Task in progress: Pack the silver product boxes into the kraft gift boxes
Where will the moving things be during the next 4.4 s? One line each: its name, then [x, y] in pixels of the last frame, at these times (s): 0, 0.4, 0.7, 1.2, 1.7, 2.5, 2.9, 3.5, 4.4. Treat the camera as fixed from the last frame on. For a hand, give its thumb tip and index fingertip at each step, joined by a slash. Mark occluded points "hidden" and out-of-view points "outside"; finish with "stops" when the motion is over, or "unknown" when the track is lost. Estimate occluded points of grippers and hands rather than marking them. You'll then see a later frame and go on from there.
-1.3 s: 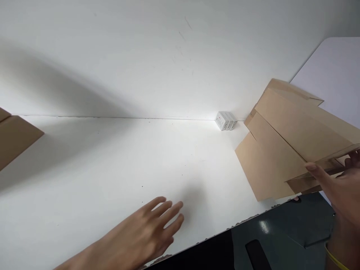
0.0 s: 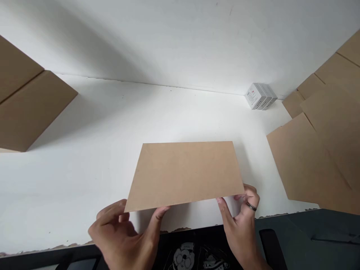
kraft gift box with hinged lid: [187, 173] [200, 166] [187, 164] [214, 159] [215, 148] [218, 186] [212, 167] [217, 171] [217, 171]
left hand: [166, 199]/[142, 204] [172, 194]/[149, 196] [203, 229]/[196, 231] [179, 154]/[172, 132] [182, 189]/[175, 173] unknown
right hand: [224, 195]/[237, 192] [226, 195]/[246, 192] [216, 160]/[222, 150] [251, 223]/[249, 227] [244, 185]/[257, 160] [267, 200]/[258, 201] [303, 227]/[260, 185] [270, 209]/[266, 210] [261, 194]/[256, 193]

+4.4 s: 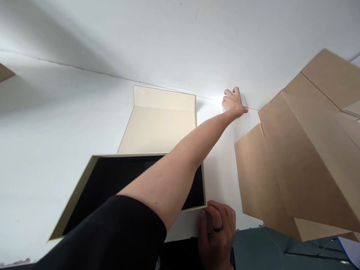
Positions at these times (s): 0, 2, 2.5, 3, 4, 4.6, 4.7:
silver product box: [232, 101] [60, 180] [110, 197] [131, 190] [101, 211] stops
silver product box: [233, 105] [233, 105] [233, 105] [233, 105] [233, 105] [42, 144] [54, 150]
left hand: [244, 111]/[235, 93] [52, 197]/[22, 181] outside/[93, 194] [137, 232]/[152, 192] [17, 180]/outside outside outside

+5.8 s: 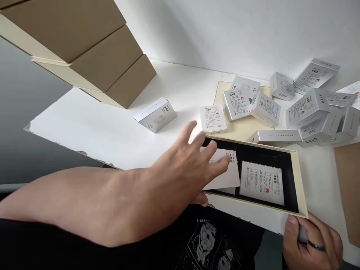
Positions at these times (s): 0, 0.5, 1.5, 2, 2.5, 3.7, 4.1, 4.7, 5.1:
silver product box: [220, 170] [234, 175] [203, 168] stops
silver product box: [156, 115] [156, 115] [156, 115] [156, 115] [156, 115] [156, 115] [160, 113] [268, 161] [273, 185]
silver product box: [262, 182] [262, 182] [269, 184] [279, 198] [290, 183] [268, 186] [268, 186] hidden hidden
left hand: [199, 197]/[225, 158] [210, 198]/[243, 172] [260, 214]/[262, 172] [277, 226]/[256, 192] [256, 188]/[263, 192] [243, 213]/[256, 166] [165, 119]/[152, 105] [249, 150]/[247, 139] [265, 218]/[262, 164]

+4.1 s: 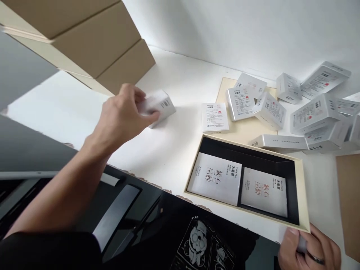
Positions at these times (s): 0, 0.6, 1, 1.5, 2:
silver product box: [157, 107] [278, 173] [276, 194] [276, 194] [285, 195]
left hand: [163, 114]/[149, 98] [258, 159]/[252, 144] [265, 229]/[263, 170] [242, 209]/[265, 175] [280, 192]/[273, 168]
right hand: [295, 223]/[294, 229] [292, 224]/[290, 226] [294, 224]/[291, 223] stops

